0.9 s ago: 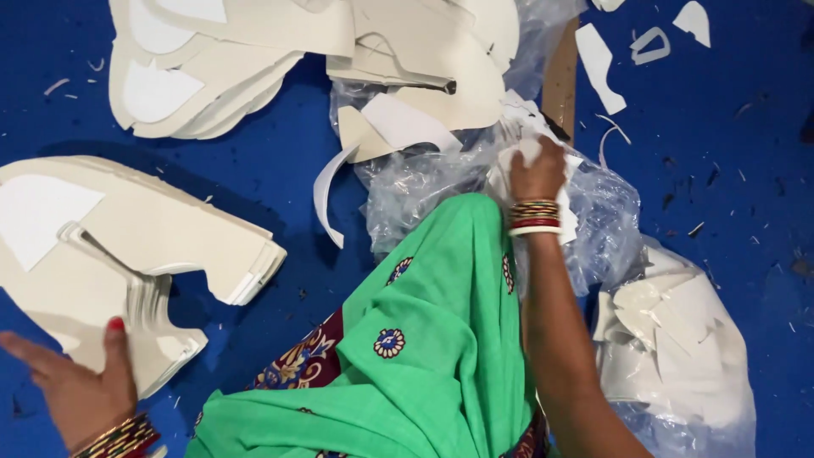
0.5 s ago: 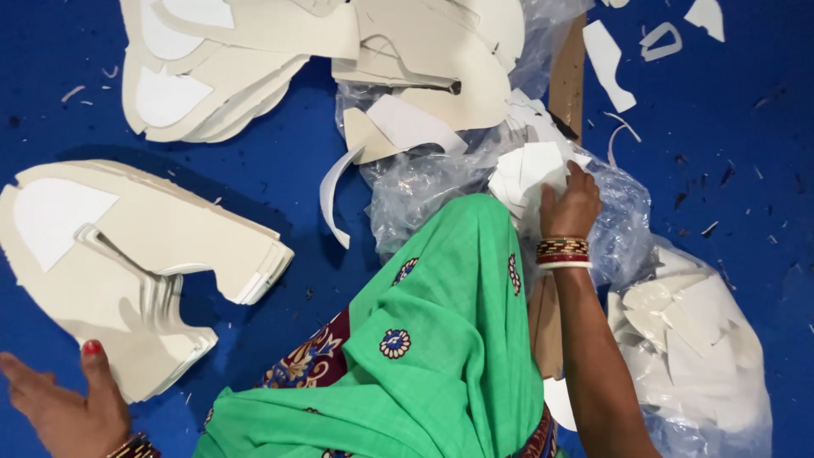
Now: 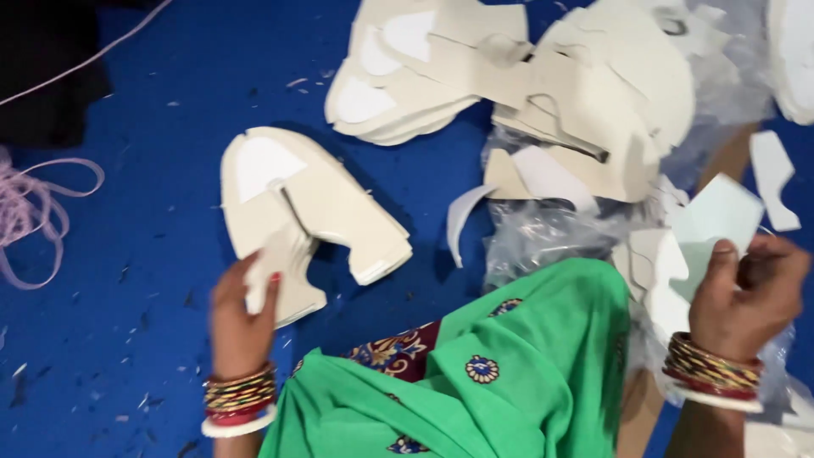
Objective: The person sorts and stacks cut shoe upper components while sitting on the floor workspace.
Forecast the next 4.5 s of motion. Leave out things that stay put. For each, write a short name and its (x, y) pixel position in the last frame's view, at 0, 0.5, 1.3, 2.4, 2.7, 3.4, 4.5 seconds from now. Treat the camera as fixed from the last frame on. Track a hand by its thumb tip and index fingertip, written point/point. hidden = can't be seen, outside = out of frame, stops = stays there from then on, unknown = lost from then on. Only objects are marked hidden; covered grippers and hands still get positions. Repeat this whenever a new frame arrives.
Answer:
white shoe side lining piece: (710, 235) (320, 258) (285, 207) (279, 212) (280, 212) (274, 214) (338, 202)
stack of cream U-shaped shoe uppers: (300, 214) (253, 212) (238, 210) (238, 211) (239, 210) (236, 213) (290, 200)
left hand: (277, 277)/(260, 252) (309, 271)/(310, 244) (217, 220)/(226, 184) (253, 224)/(229, 185) (251, 223)/(229, 186) (247, 216)/(222, 182) (187, 274)/(160, 236)
right hand: (719, 257)/(732, 256) (335, 273)/(331, 247) (301, 209)/(301, 190) (289, 214)/(292, 193) (302, 239)/(307, 192) (322, 247)/(311, 237) (320, 201)/(316, 180)

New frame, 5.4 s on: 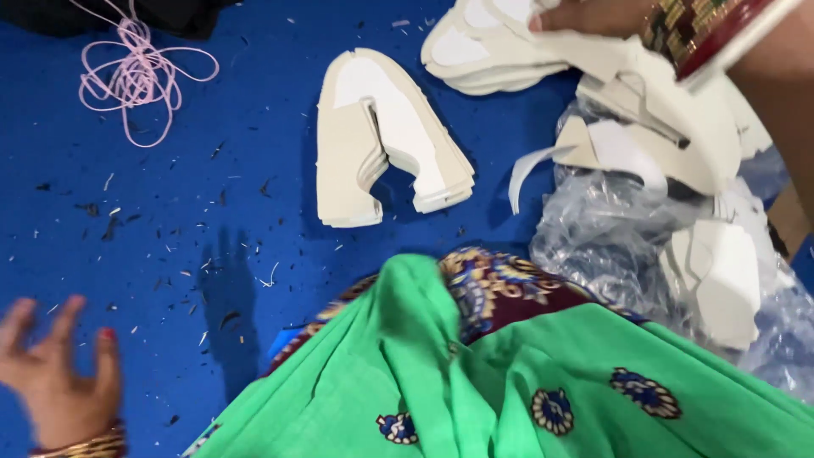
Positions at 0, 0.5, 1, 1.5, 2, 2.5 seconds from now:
right hand: (541, 58)/(558, 22) (588, 171)/(590, 134) (491, 154)/(488, 132) (466, 139)/(467, 127) (530, 150)/(546, 129) (632, 236)/(656, 214)

